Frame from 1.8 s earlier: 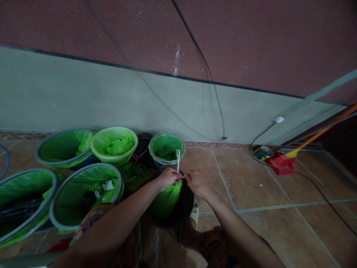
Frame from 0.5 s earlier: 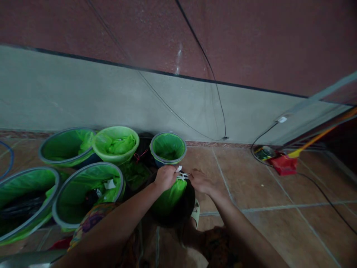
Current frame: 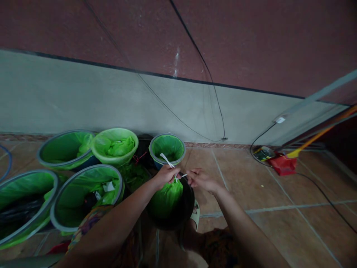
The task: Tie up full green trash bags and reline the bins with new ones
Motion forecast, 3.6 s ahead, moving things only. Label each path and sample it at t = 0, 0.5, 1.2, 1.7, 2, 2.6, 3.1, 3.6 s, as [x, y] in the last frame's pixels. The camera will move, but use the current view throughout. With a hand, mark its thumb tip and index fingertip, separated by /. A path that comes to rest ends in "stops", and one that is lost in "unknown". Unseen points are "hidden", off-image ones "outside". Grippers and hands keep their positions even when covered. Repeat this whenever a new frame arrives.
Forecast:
left hand: [181, 169]/[180, 176] [186, 177]/[183, 181] [182, 170]/[180, 172] [177, 170]/[176, 175] [176, 168]/[177, 174] [175, 169]/[177, 171] [176, 179]/[179, 179] [171, 177]/[173, 179]
right hand: [185, 171]/[188, 181] [193, 159]/[186, 166] [178, 180]/[175, 172] [175, 181]/[174, 172] [179, 177]/[176, 171] [178, 182]/[178, 179] stops

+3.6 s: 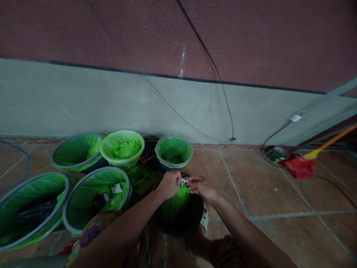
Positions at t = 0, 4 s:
full green trash bag with white drawstring: [175, 203] [169, 190]
left hand: [178, 180]/[181, 183] [97, 161]/[93, 160]
right hand: [187, 185]/[185, 182] [146, 166]/[147, 160]

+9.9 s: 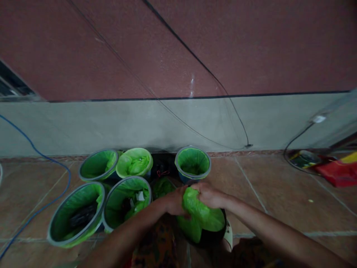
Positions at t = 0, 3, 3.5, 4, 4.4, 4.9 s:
full green trash bag with white drawstring: [201, 213] [163, 154] stops
empty green trash bag: [164, 189] [160, 180] [158, 168] [155, 163] [175, 164] [191, 184]
right hand: [200, 200]/[193, 202] [163, 175]/[166, 179] [166, 157]/[165, 158] [173, 159]/[172, 161] [183, 157]/[181, 160] [264, 179]/[249, 170]

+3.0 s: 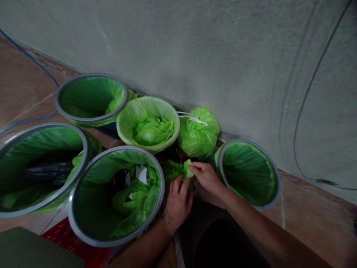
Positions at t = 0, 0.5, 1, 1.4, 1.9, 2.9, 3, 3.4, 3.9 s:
empty green trash bag: [180, 171] [195, 161] [216, 170] hidden hidden hidden hidden hidden hidden
right hand: [188, 167]/[191, 175] [224, 151]/[217, 149] [280, 188]/[270, 189] unknown

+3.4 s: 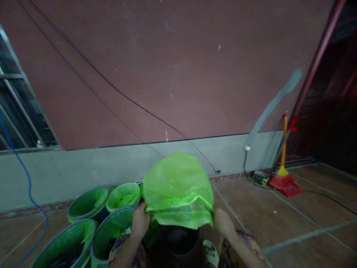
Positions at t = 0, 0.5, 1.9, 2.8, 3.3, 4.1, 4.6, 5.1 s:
empty green trash bag: [178, 190] [177, 226] [169, 227] [174, 200] [180, 199] [185, 193] [190, 191] [187, 207]
left hand: [148, 206]/[152, 200] [146, 216]/[149, 210] [136, 208]/[141, 200] unknown
right hand: [218, 217]/[213, 221] [215, 233]/[212, 224] [207, 206]/[202, 205] [218, 203]/[215, 195] [219, 222]/[214, 218] [214, 200]/[214, 207] [218, 193]/[217, 198] [221, 195]/[217, 184]

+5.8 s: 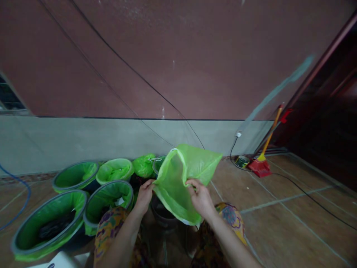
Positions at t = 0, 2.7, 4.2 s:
empty green trash bag: [183, 179] [171, 198] [162, 203]
left hand: [157, 185]/[158, 184] [167, 192]/[167, 197] [151, 200]/[153, 203]
right hand: [190, 185]/[185, 184] [167, 198]/[169, 200] unknown

